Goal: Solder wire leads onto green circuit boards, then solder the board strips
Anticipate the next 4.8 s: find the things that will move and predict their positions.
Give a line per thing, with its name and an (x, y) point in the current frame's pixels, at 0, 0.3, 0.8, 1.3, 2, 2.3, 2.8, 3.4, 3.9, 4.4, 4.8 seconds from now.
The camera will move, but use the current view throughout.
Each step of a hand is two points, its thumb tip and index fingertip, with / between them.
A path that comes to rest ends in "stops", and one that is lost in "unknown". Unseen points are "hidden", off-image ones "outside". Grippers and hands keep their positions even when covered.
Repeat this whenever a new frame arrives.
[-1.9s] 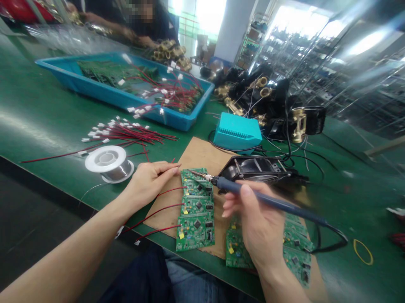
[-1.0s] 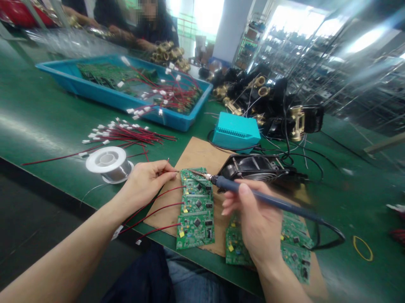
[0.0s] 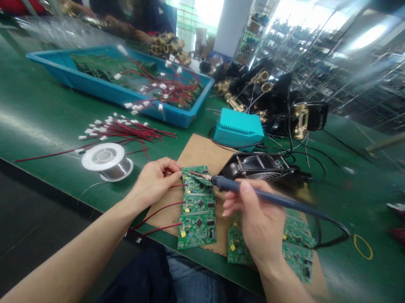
left hand: (183, 171)/(179, 175) (182, 174)/(178, 178) (182, 174)/(179, 178) (182, 174)/(179, 178) (182, 174)/(179, 179) (183, 174)/(178, 178) (181, 174)/(178, 179) (181, 174)/(178, 179) (181, 175)/(178, 180) (180, 171)/(178, 165) (183, 170)/(179, 173)
right hand: (240, 180)/(237, 184) (237, 179)/(234, 183) (232, 178)/(230, 183) (231, 177)/(229, 184) (234, 177)/(232, 183) (236, 172)/(233, 180) (228, 172)/(227, 181) (227, 173)/(225, 183) (231, 174)/(229, 182) (241, 176)/(238, 180) (241, 177)/(237, 180)

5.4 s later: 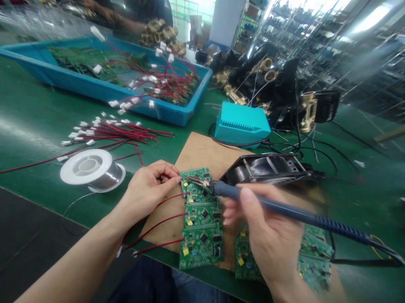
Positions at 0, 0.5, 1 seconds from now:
blue soldering iron: (271, 205) (265, 203) (263, 204)

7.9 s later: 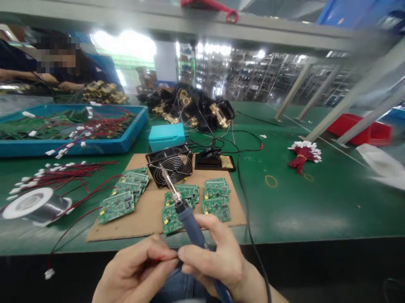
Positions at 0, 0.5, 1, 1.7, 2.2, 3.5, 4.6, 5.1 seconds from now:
blue soldering iron: (195, 234) (233, 217) (218, 208) (215, 208) (215, 208) (219, 207) (216, 209) (216, 210)
red-black wire lead with white plug: (175, 255) (144, 220) (148, 218) (148, 217) (147, 218) (144, 221) (146, 219) (146, 218)
right hand: (183, 266)/(177, 250) (227, 209)/(222, 209) (218, 198)/(212, 206) (214, 197)/(209, 207) (214, 198)/(209, 206) (219, 197)/(212, 204) (214, 200)/(208, 205) (213, 200)/(208, 206)

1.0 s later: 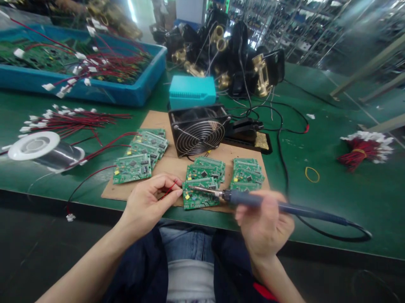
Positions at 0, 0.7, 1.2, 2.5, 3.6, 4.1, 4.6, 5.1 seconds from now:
blue soldering iron: (265, 204) (260, 202) (259, 202) (266, 202) (262, 204) (260, 204) (274, 204) (288, 204)
red-black wire lead with white plug: (168, 190) (166, 188) (165, 188) (162, 192) (164, 190) (164, 189) (163, 190) (159, 192)
right hand: (268, 192)/(252, 197) (262, 189)/(247, 196) (261, 189)/(248, 195) (269, 191)/(253, 194) (260, 193)/(247, 195) (259, 192)/(245, 195) (277, 192)/(260, 195) (293, 194)/(273, 195)

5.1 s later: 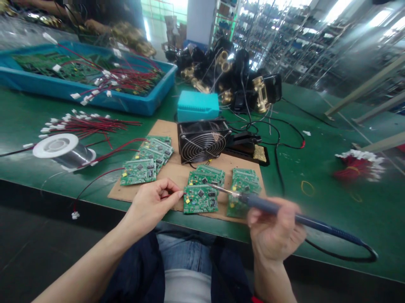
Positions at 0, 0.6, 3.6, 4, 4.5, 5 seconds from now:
blue soldering iron: (282, 212) (259, 213) (297, 210) stops
red-black wire lead with white plug: (168, 193) (168, 192) (175, 197) stops
red-black wire lead with white plug: hidden hidden (117, 172) (158, 186) (175, 179) (180, 184)
left hand: (185, 192)/(181, 196) (187, 191)/(183, 196) (115, 171)/(112, 170) (159, 187)/(156, 188) (172, 176)/(170, 184) (180, 180)/(176, 186)
right hand: (285, 204)/(269, 204) (254, 203)/(244, 202) (304, 200)/(286, 201) stops

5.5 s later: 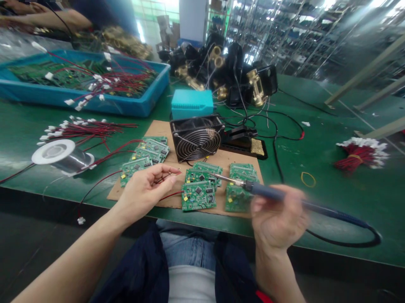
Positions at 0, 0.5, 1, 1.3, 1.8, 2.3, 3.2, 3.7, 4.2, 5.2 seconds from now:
blue soldering iron: (282, 196) (268, 193) (264, 195) (262, 195) (257, 195) (252, 192) (255, 193) (260, 192) (261, 194) (254, 192)
left hand: (179, 177)/(179, 174) (185, 174)/(180, 177) (189, 177)/(184, 180) (188, 176)/(182, 179) stops
right hand: (293, 187)/(274, 189) (275, 183)/(259, 185) (268, 185)/(256, 189) (267, 185)/(253, 189) (257, 183)/(253, 189) (251, 181)/(248, 187) (257, 181)/(250, 188) (261, 182)/(254, 188) (263, 183)/(256, 188) (256, 182)/(249, 187)

